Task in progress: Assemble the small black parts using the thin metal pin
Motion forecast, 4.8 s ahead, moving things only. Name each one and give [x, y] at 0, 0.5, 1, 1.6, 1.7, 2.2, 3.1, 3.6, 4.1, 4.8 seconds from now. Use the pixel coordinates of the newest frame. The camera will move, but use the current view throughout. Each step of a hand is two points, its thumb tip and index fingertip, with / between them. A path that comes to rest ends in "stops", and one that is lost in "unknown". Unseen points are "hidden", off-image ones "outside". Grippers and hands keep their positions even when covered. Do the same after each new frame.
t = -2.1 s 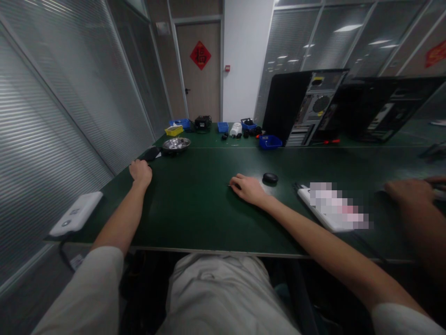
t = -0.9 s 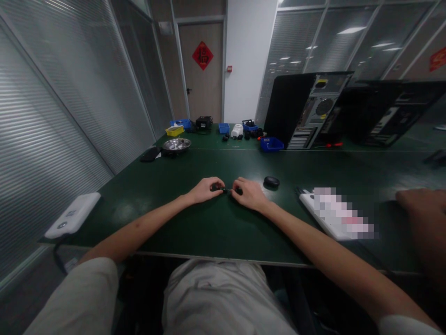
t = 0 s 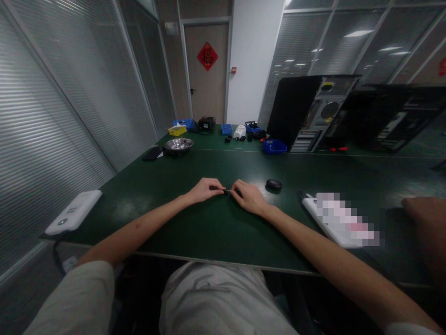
small black plastic part: [219, 190] [218, 190] [219, 189] [220, 191] [220, 191] [210, 179] [144, 166] stops
left hand: [224, 194]/[226, 192] [224, 194]/[227, 192] [224, 194]/[231, 189] [223, 195]/[228, 192] [224, 195]/[229, 193] [212, 183]/[216, 180] [143, 166]/[145, 165] stops

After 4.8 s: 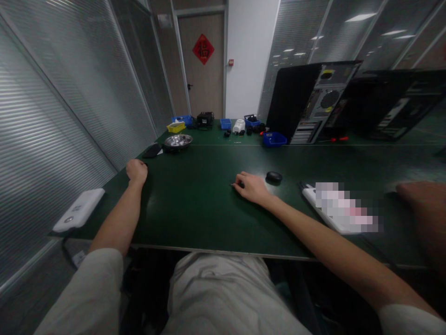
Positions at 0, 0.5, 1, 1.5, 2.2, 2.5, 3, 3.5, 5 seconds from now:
small black plastic part: [144, 163] [167, 159] [220, 182] [220, 182] [220, 184] [220, 184] [221, 184] [219, 183] [220, 181]
left hand: [143, 166]/[144, 165] [169, 159]/[168, 159] [224, 187]/[223, 185] [223, 186]/[225, 183] [223, 187]/[227, 184] [222, 187]/[228, 185] [221, 189]/[230, 186] [222, 187]/[227, 185] [224, 183]/[229, 180]

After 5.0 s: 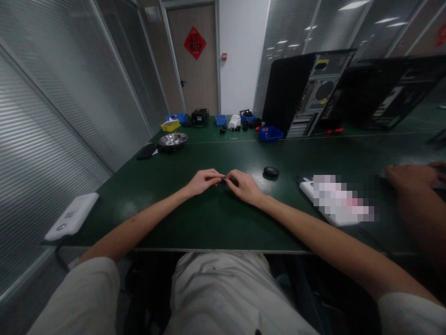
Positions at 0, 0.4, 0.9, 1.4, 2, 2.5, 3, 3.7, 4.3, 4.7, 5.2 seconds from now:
small black plastic part: [216, 179] [216, 180] [216, 184] [217, 185] [219, 183] [166, 162] [146, 162] [146, 162] [146, 163] [193, 168] [217, 180]
left hand: [220, 181]/[226, 177] [222, 184]/[227, 180] [222, 186]/[229, 182] [221, 187]/[228, 182] [222, 186]/[227, 183] [167, 165]/[169, 162] [146, 163]/[146, 161] [146, 163]/[146, 164] [148, 164]/[147, 164] [198, 170]/[198, 170] [221, 185]/[223, 181]

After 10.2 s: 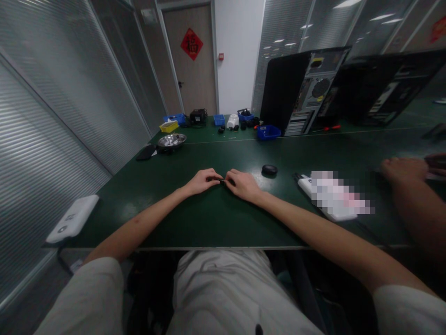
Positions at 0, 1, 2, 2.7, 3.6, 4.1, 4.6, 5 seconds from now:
small black plastic part: [214, 179] [217, 181] [201, 169] [139, 166] hidden hidden hidden hidden
left hand: [220, 183]/[224, 180] [221, 185]/[227, 179] [203, 172]/[207, 168] [139, 166]/[139, 164] unknown

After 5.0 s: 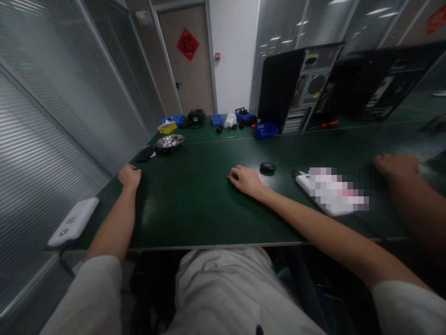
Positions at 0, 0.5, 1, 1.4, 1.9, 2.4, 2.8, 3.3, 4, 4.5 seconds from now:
small black plastic part: hidden [146, 164] [203, 168] [214, 180] stops
left hand: [140, 171]/[138, 170] [147, 163]/[147, 163] [202, 169]/[204, 169] [214, 180]/[215, 182] stops

